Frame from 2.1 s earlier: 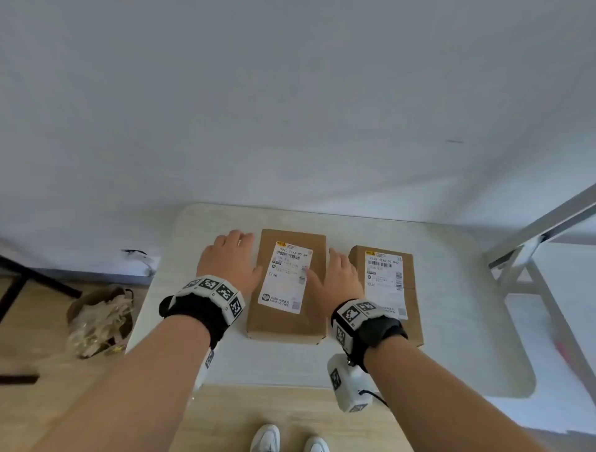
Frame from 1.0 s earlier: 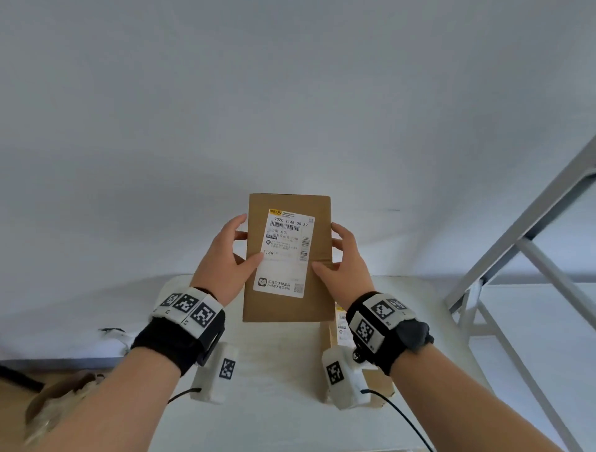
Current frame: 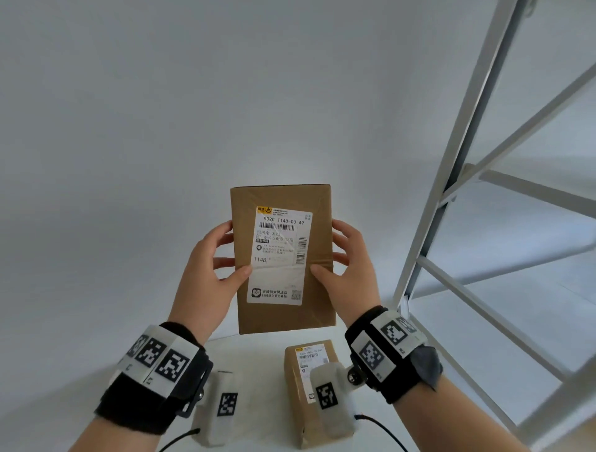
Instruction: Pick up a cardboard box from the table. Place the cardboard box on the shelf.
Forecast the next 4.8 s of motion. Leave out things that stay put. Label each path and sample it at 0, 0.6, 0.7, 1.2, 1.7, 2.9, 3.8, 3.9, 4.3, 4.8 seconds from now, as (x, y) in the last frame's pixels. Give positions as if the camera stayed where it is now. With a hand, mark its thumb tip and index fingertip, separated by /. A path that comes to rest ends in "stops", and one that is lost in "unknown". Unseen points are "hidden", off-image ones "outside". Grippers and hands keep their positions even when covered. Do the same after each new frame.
brown cardboard box with shipping label: (284, 258) (506, 317) outside outside outside outside outside outside outside outside
left hand: (253, 264)/(238, 223) (435, 313)/(418, 251) (519, 346)/(496, 274) outside outside outside outside outside outside outside
right hand: (313, 267)/(328, 222) (523, 321)/(568, 269) outside outside outside outside outside outside outside outside

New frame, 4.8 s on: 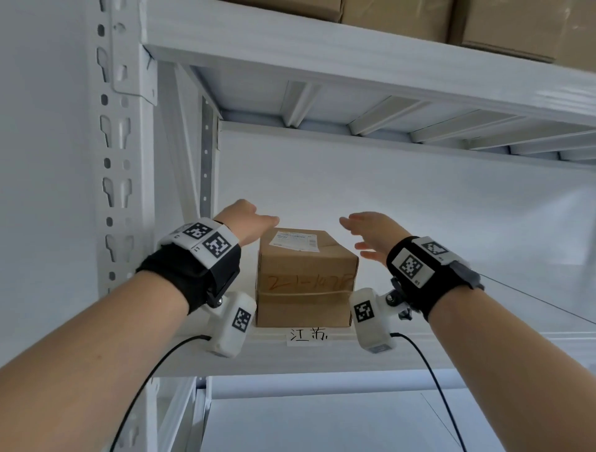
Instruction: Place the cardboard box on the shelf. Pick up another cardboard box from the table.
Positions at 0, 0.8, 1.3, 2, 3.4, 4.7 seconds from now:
left hand: (278, 217)/(257, 213) (335, 249)/(306, 195) (282, 343)/(261, 275) outside outside outside/(3, 437)
right hand: (339, 219)/(347, 218) (365, 250)/(370, 190) (331, 325)/(341, 252) outside outside outside

